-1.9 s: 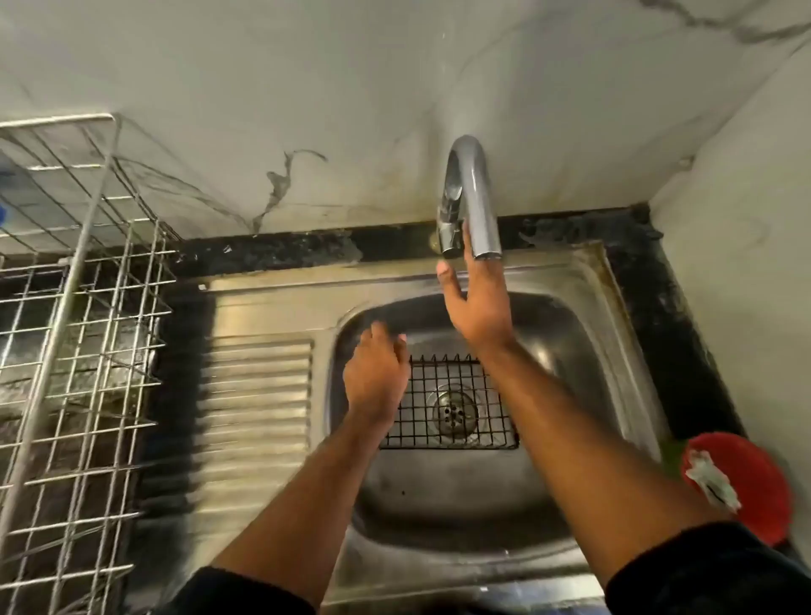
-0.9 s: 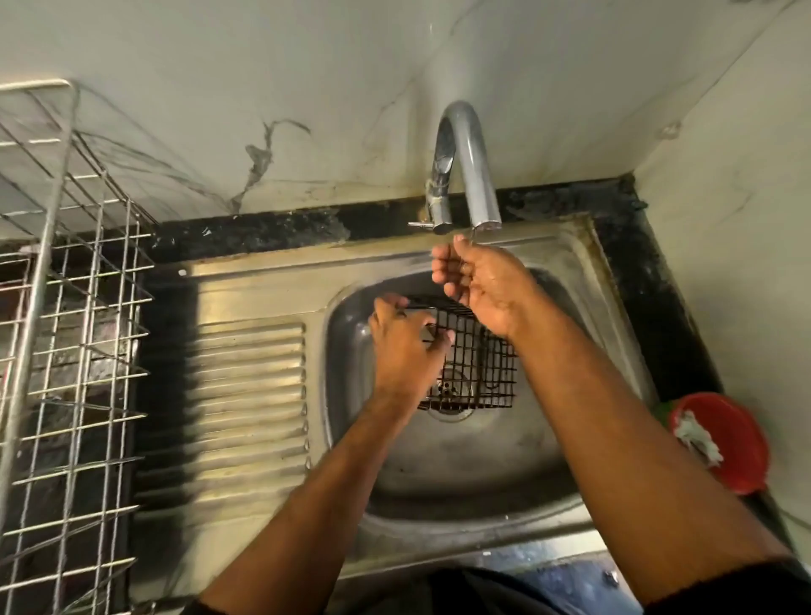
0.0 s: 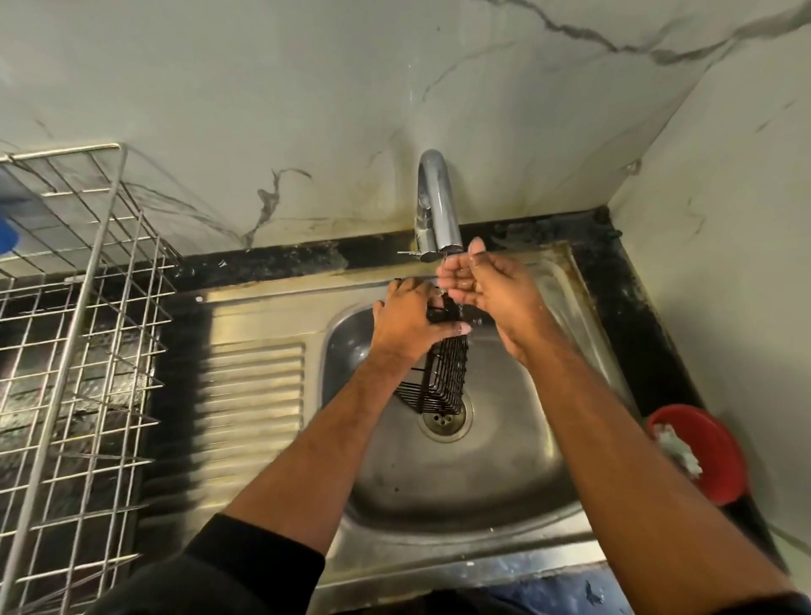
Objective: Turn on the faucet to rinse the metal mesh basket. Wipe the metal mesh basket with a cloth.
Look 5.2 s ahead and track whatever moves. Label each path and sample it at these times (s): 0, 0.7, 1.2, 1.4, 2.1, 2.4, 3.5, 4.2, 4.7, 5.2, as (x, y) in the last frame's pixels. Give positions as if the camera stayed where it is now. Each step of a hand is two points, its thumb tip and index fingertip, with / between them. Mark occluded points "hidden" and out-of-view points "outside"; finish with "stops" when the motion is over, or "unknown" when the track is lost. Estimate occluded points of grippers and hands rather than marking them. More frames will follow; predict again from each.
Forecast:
black wire mesh basket: (431, 361) (429, 358) (418, 384) (398, 397) (453, 459) (507, 485) (601, 485) (464, 584) (378, 567) (440, 532)
pale green cloth: (677, 450) (677, 450) (677, 450) (677, 450) (677, 450) (677, 450) (664, 438) (540, 387) (485, 391) (502, 392)
left hand: (470, 328)/(442, 296) (444, 315)/(425, 316) (391, 334)/(371, 343) (366, 341)/(353, 356) (423, 376)/(440, 389) (502, 401)/(506, 411) (593, 425)/(577, 434) (401, 430)/(390, 482) (320, 426)/(306, 465) (361, 415)/(350, 469)
right hand: (472, 245)/(444, 270) (453, 278)/(443, 294) (445, 297)/(434, 283) (432, 292)/(421, 279) (525, 359)/(512, 380) (570, 384)/(562, 415) (675, 446)/(666, 428) (556, 404)/(546, 381) (507, 411)/(490, 385) (522, 421)/(501, 398)

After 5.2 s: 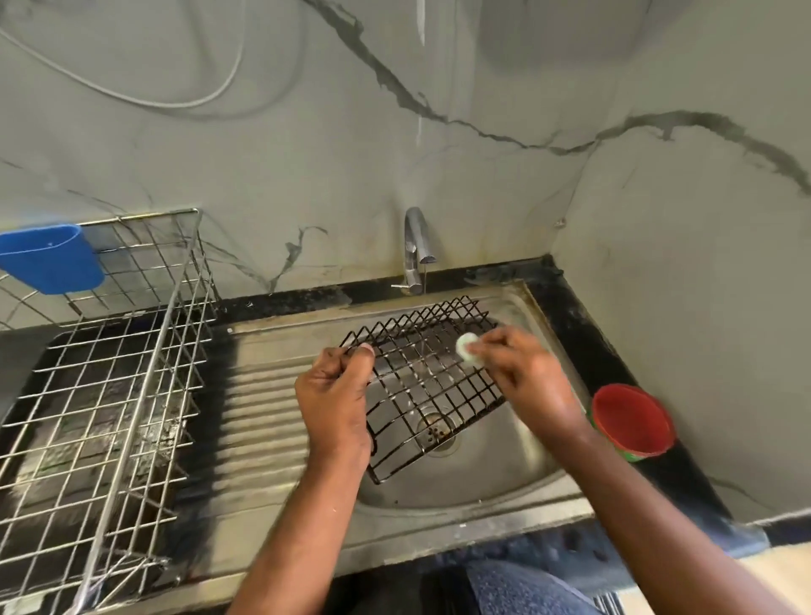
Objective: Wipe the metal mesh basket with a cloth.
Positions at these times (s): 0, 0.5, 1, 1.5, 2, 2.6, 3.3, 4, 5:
black wire mesh basket: (424, 380) (439, 368) (444, 364) (441, 366) (447, 362) (438, 366) (461, 419) (445, 381) (461, 389)
pale green cloth: (469, 347) (486, 348) (487, 356) (491, 357) (487, 335) (488, 332) (457, 342) (453, 342) (488, 313)
left hand: (370, 353)/(365, 376) (385, 351)/(383, 370) (379, 337)/(374, 361) (374, 345)/(386, 368) (374, 352)/(386, 369) (394, 349)/(415, 368) (485, 404)/(457, 419) (475, 398)/(443, 421) (441, 369)/(422, 397)
right hand: (484, 362)/(467, 346) (510, 358)/(486, 348) (493, 376)/(486, 335) (491, 363)/(487, 346) (502, 334)/(492, 317) (500, 327)/(495, 307) (466, 329)/(453, 310) (475, 329)/(451, 316) (512, 312)/(495, 305)

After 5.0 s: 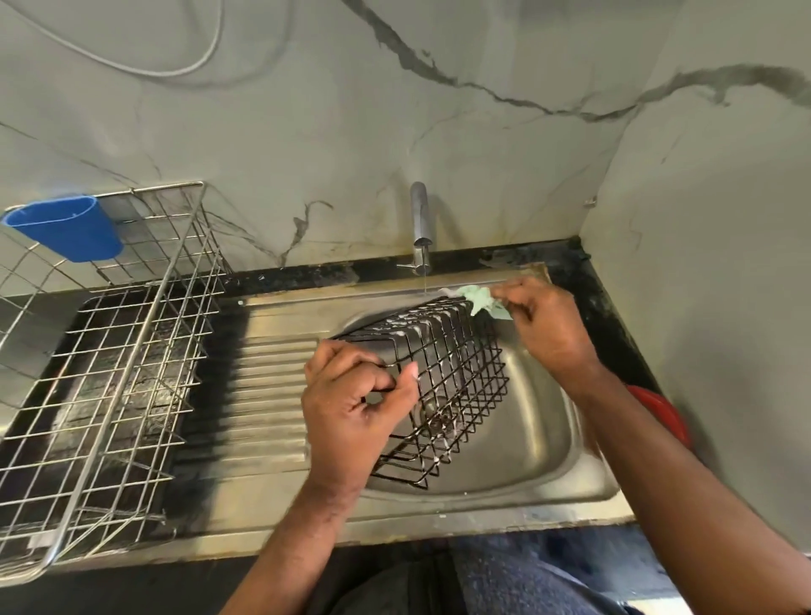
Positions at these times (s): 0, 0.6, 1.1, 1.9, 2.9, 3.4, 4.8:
black wire mesh basket: (428, 387) (420, 400) (417, 375) (398, 373) (414, 376) (419, 380) (392, 359)
pale green cloth: (483, 302) (427, 353) (448, 342) (423, 391) (438, 326) (423, 314) (422, 353)
left hand: (408, 364)/(388, 391) (407, 337)/(398, 363) (325, 319)/(331, 326) (353, 311)/(372, 336) (377, 307)/(394, 339) (383, 314)/(397, 344) (326, 330)/(335, 326)
right hand: (508, 303)/(491, 294) (436, 355)/(422, 322) (443, 348)/(441, 314) (451, 395)/(406, 374) (439, 303)/(416, 290) (431, 287)/(407, 279) (445, 342)/(439, 313)

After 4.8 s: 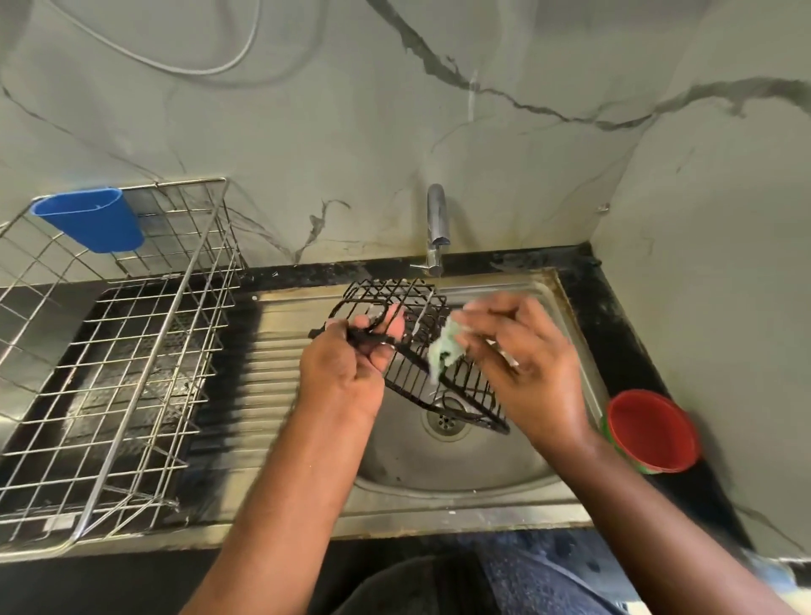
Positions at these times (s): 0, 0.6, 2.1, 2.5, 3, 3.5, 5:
black wire mesh basket: (412, 353) (413, 315) (418, 333) (426, 333) (394, 321) (404, 324) (426, 363)
pale green cloth: (445, 346) (458, 333) (509, 333) (411, 282) (460, 330) (438, 321) (448, 301)
left hand: (348, 323)/(359, 318) (349, 331)/(340, 327) (407, 336)/(407, 336) (428, 333)/(430, 331) (392, 321)/(393, 317) (398, 310)/(402, 307) (365, 297)/(425, 301)
right hand: (467, 337)/(463, 308) (467, 337)/(458, 318) (514, 294)/(503, 284) (445, 292)/(415, 274) (494, 349)/(459, 327) (468, 332)/(436, 308) (452, 311)/(443, 281)

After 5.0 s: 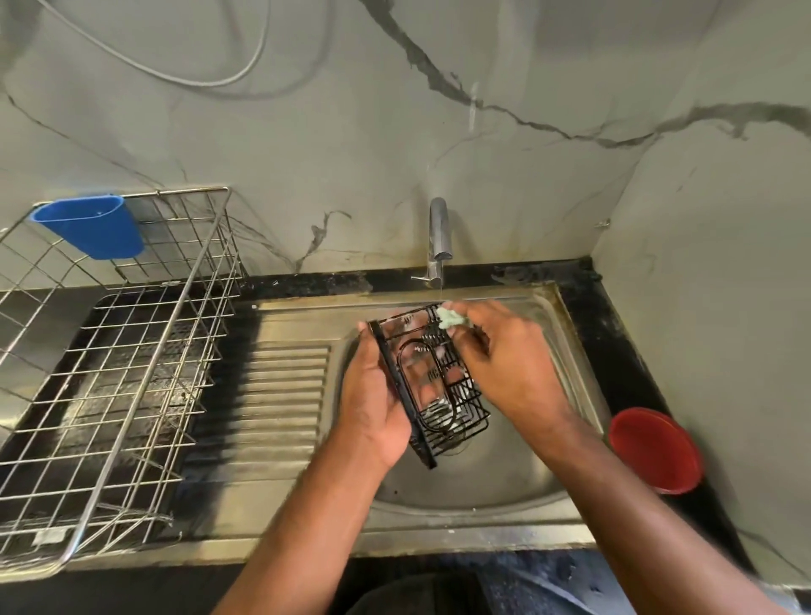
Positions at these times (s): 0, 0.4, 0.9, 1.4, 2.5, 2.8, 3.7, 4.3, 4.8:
black wire mesh basket: (428, 380) (419, 367) (397, 349) (398, 342) (394, 338) (404, 340) (409, 349) (425, 373) (448, 390)
pale green cloth: (451, 318) (424, 305) (450, 371) (422, 326) (455, 361) (441, 354) (469, 305) (432, 345) (519, 312)
left hand: (367, 313)/(428, 317) (396, 302)/(424, 310) (354, 287)/(407, 300) (351, 282)/(403, 286) (293, 334)/(330, 323) (300, 338)/(327, 339) (302, 345)/(346, 328) (330, 332)/(395, 345) (356, 342)/(418, 376)
right hand: (455, 328)/(445, 298) (446, 317)/(426, 291) (456, 370)/(432, 351) (449, 352)/(419, 326) (475, 367)/(456, 350) (462, 369)/(445, 356) (495, 322)/(480, 301) (446, 366)/(414, 350) (532, 330)/(510, 321)

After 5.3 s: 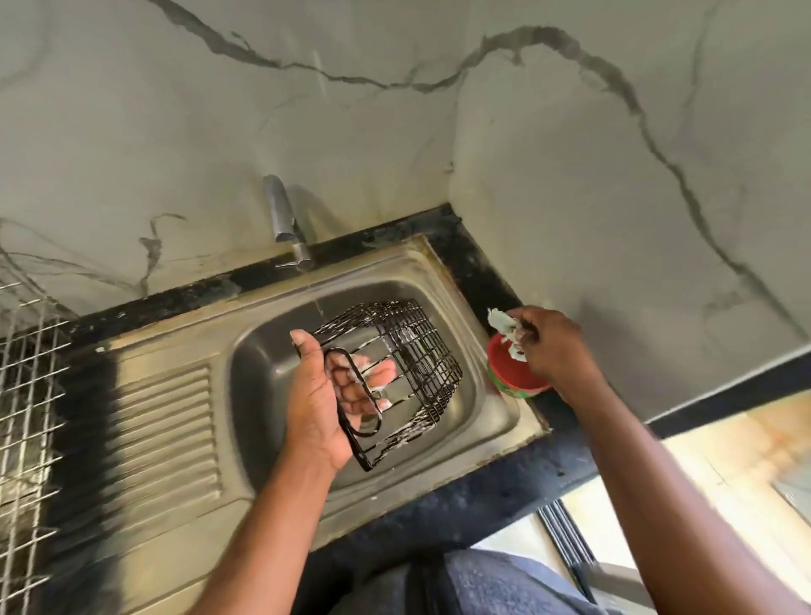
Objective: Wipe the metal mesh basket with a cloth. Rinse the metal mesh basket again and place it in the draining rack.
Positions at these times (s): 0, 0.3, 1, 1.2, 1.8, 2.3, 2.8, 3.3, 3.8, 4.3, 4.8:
black wire mesh basket: (387, 378) (394, 383) (311, 365) (307, 354) (319, 324) (318, 327) (316, 327) (318, 322) (325, 330) (330, 340) (335, 345)
pale green cloth: (508, 331) (504, 355) (523, 356) stops
left hand: (308, 329)/(368, 361) (327, 328)/(380, 361) (249, 317)/(306, 338) (251, 308)/(304, 322) (287, 287)/(310, 293) (310, 295)/(320, 298) (293, 287)/(307, 288) (292, 280)/(303, 285) (290, 278)/(303, 279) (289, 275)/(304, 275) (281, 327)/(308, 337)
right hand: (521, 335)/(508, 315) (514, 346)/(494, 329) (365, 300)/(358, 290) (314, 275)/(306, 280) (310, 273)/(297, 274) (300, 272)/(288, 271) (303, 263)/(295, 263) (309, 259)/(297, 259) (338, 283)/(354, 297) (342, 299)/(352, 311) (339, 280)/(351, 292)

